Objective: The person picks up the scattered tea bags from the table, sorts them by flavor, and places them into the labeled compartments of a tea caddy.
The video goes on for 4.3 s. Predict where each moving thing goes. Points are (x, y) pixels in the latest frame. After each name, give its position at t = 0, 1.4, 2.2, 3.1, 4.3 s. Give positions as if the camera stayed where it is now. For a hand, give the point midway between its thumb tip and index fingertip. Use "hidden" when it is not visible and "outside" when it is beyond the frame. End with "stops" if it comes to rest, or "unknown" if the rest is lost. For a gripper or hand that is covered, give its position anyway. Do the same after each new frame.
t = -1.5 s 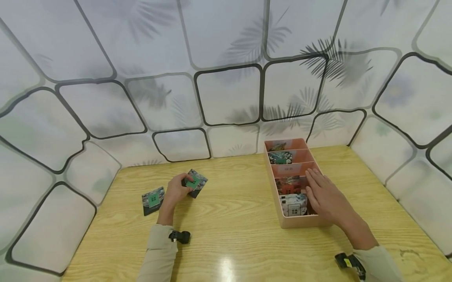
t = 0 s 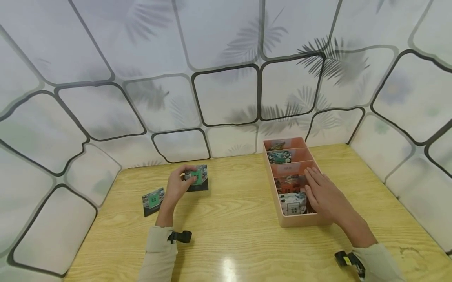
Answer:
dark tea bag packet with green label: (196, 178) (222, 176) (248, 167) (264, 159) (282, 154)
left hand: (197, 173) (222, 171) (247, 163) (261, 153) (278, 150)

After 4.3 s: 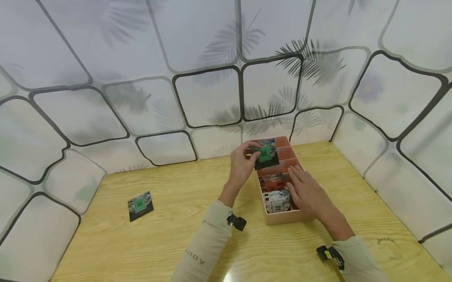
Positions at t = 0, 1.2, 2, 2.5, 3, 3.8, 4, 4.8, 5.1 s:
dark tea bag packet with green label: (265, 154) (270, 162) (269, 170) stops
left hand: (261, 149) (267, 160) (263, 167) (250, 172) (232, 179) (192, 175) (187, 175) (160, 179) (152, 184)

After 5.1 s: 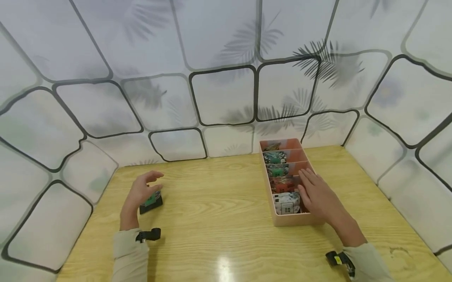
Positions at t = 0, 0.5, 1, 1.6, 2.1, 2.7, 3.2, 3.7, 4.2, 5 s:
dark tea bag packet with green label: (150, 201) (151, 199) (149, 200) (150, 201) (166, 193) (179, 184) (183, 172) (183, 168) (191, 167) (218, 163)
left hand: (163, 179) (156, 192) (152, 196) (149, 192) (161, 185) (175, 177) (181, 170) (176, 165) (190, 165) (215, 161)

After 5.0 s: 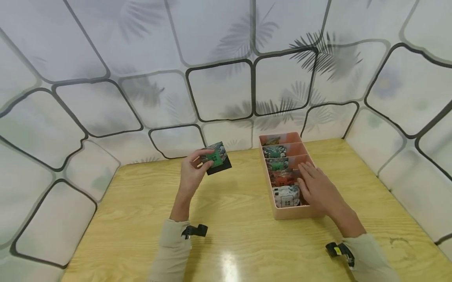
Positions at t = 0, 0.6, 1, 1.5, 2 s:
dark tea bag packet with green label: (215, 158) (248, 152) (262, 152) (276, 148) (279, 152)
left hand: (214, 157) (245, 149) (259, 148) (273, 144) (277, 149)

